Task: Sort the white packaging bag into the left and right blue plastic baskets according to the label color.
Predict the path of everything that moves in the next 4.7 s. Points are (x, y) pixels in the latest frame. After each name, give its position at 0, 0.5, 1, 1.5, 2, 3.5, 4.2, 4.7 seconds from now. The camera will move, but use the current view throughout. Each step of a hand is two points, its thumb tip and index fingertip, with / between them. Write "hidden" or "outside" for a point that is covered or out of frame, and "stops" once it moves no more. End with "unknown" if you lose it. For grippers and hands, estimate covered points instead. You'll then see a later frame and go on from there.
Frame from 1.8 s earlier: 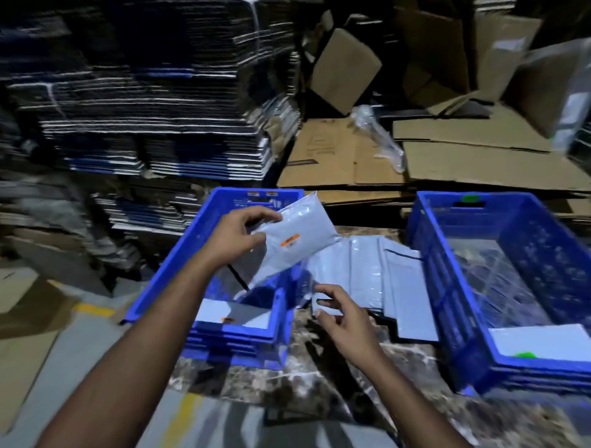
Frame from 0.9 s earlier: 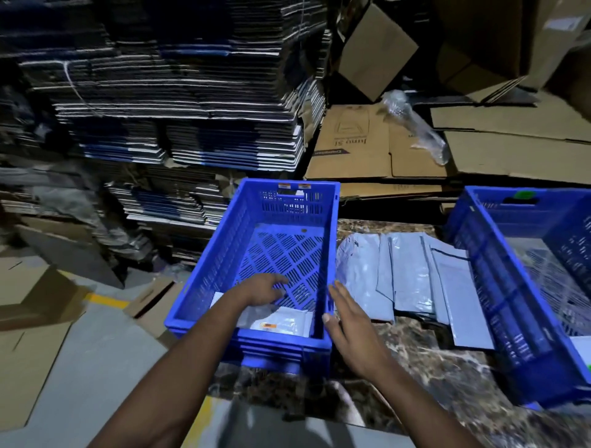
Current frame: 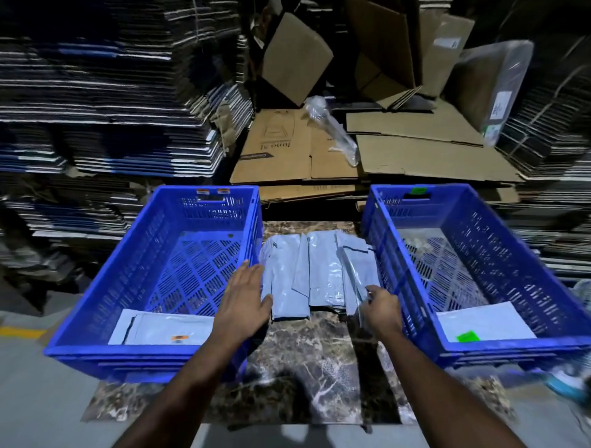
long white bag with orange label: (358, 275) (328, 294) (336, 298) (307, 272) (164, 278) (168, 329) stops
glossy white bag with orange label: hidden hidden hidden (367, 286) (367, 286) (364, 270) (323, 296) (332, 305)
left hand: (268, 290)/(260, 263) (313, 299)/(305, 274) (321, 304)/(317, 266) (280, 264)/(292, 240) (143, 271)/(174, 259) (271, 293)/(258, 265) (307, 296)/(312, 288) (312, 301)/(316, 287)
right hand: (368, 302)/(366, 293) (349, 317)/(360, 281) (363, 321)/(365, 286) (318, 331)/(323, 287) (217, 325)/(225, 289) (364, 301)/(366, 295) (350, 310)/(341, 300) (347, 311)/(346, 302)

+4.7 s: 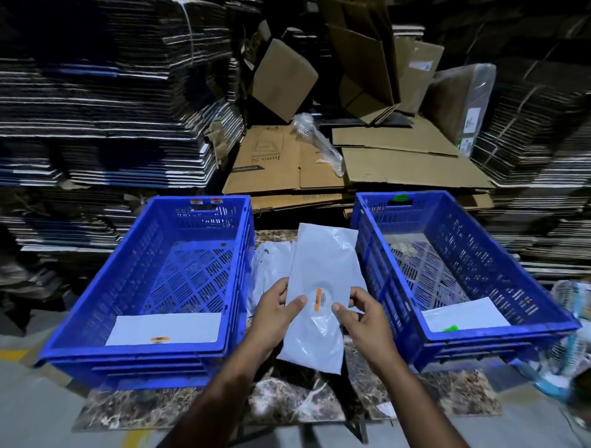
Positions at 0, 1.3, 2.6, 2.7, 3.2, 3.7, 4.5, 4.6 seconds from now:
glossy white bag with orange label: (320, 296) (177, 332) (166, 332) stops
white bag with green label: hidden (327, 275) (343, 261) (329, 275) (315, 285) (378, 267) (453, 319) (459, 317)
left hand: (303, 296)/(306, 283) (160, 319)/(180, 307) (267, 282)/(268, 265) (286, 277)/(288, 264) (304, 299)/(296, 258) (351, 294)/(339, 253) (407, 295)/(400, 265) (408, 296)/(401, 266)
right hand: (336, 304)/(334, 296) (215, 322)/(224, 293) (361, 280)/(362, 267) (354, 287)/(352, 270) (340, 323)/(339, 271) (394, 275)/(401, 239) (461, 304)/(432, 299) (466, 295)/(436, 287)

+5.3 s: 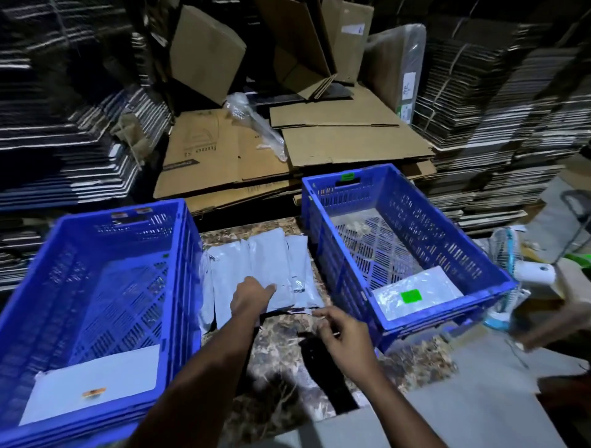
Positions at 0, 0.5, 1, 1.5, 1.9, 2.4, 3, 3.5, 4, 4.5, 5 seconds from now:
flat white bag with orange label: (271, 269) (275, 272) (280, 291) (237, 303) (165, 302) (95, 358) (96, 378) stops
white bag with green label and dark end: hidden hidden hidden hidden hidden hidden (235, 274) (245, 272) (249, 287) (251, 303) (262, 306)
left hand: (274, 285)/(256, 295) (266, 294)/(262, 300) (274, 319)/(283, 317) (213, 308)/(220, 302) (126, 307)/(126, 305) (74, 332)/(83, 334) (173, 319)/(165, 294) (181, 318)/(169, 287) (219, 321)/(215, 306) (232, 315)/(209, 291) (270, 337)/(254, 307)
right hand: (322, 323)/(313, 315) (323, 333)/(315, 328) (281, 291)/(286, 286) (257, 304)/(260, 295) (202, 317)/(200, 324) (150, 354)/(162, 315) (238, 291)/(241, 285) (253, 295)/(258, 299) (285, 290)/(278, 272) (283, 310)/(290, 292) (291, 286)/(277, 277)

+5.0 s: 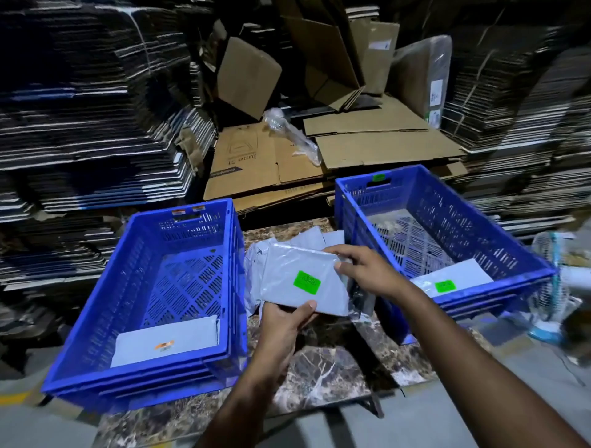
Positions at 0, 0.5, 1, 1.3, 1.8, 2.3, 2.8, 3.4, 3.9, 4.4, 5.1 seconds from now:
white bag with green label and dark end: (307, 280) (368, 270) (450, 262) (438, 287) (448, 282) stops
white bag with green label and black strip: (272, 280) (272, 280) (272, 280) (272, 280) (274, 274) (287, 272) (276, 269) (285, 293) (180, 261) (174, 322) (289, 240)
left hand: (315, 304)/(301, 279) (345, 277)/(335, 276) (399, 278)/(388, 257) (392, 280)/(383, 263) (280, 292)/(267, 287) (283, 285)/(280, 290) (263, 283)/(265, 277) (277, 308)/(262, 278) (159, 282)/(159, 239) (152, 332)/(178, 313) (275, 259)/(256, 232)
right hand: (333, 260)/(321, 253) (381, 273)/(376, 257) (458, 245)/(437, 241) (440, 269)/(426, 274) (400, 253)/(390, 241) (352, 278)/(343, 273) (308, 277)/(302, 271) (294, 293)/(294, 271) (249, 298)/(244, 278) (226, 322)/(225, 306) (300, 241)/(303, 230)

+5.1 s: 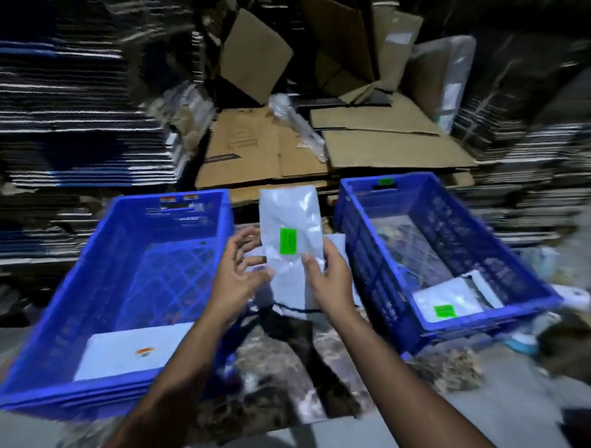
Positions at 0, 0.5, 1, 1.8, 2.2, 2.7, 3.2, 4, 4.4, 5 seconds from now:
white bag with green label and black strip: (292, 248) (448, 260) (448, 301) stops
small white bag with orange label: (305, 255) (305, 255) (305, 255) (296, 253) (288, 255) (215, 272) (156, 338) (145, 348) stops
wrinkled white bag with orange label: hidden hidden hidden hidden hidden hidden (229, 287) (243, 273) (256, 283) (303, 283)
left hand: (275, 270)/(256, 236) (402, 278)/(384, 250) (365, 273)/(353, 257) (283, 272)/(283, 262) (279, 300)/(271, 274) (180, 274)/(178, 256) (137, 321)/(157, 311) (215, 288)/(212, 259) (217, 288)/(225, 266) (269, 290)/(273, 276)
right hand: (306, 252)/(308, 239) (450, 248)/(446, 249) (437, 290)/(429, 290) (354, 272)/(349, 265) (305, 274)/(302, 260) (247, 322)/(238, 305) (210, 348)/(211, 322) (245, 307)/(238, 291) (266, 297)/(270, 294) (301, 295)/(304, 275)

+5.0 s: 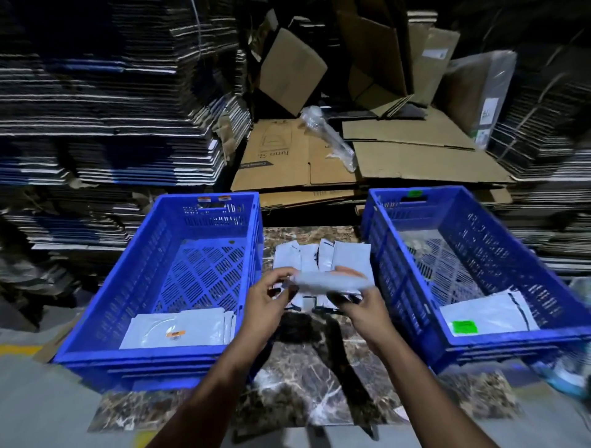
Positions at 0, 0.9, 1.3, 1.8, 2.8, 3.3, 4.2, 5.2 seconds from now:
wrinkled white bag with orange label: (328, 281) (300, 283) (184, 268) (185, 330) (176, 326) (176, 326) (176, 326) hidden
white bag with orange label and black strip: (353, 257) (353, 257) (353, 257) (353, 257) (346, 271) (311, 281) (320, 290) (185, 325)
left hand: (295, 287)/(300, 273) (281, 287)/(266, 264) (170, 261)/(182, 249) (167, 314)/(189, 310) (276, 287)/(262, 261) (300, 282)/(302, 276) (312, 302)/(295, 264) (178, 306)/(197, 301)
right hand: (325, 293)/(329, 275) (326, 304)/(325, 290) (259, 327)/(254, 309) (239, 332)/(246, 308) (343, 285)/(353, 281) (325, 297)/(321, 284) (329, 306)/(332, 285) (242, 338)/(244, 313)

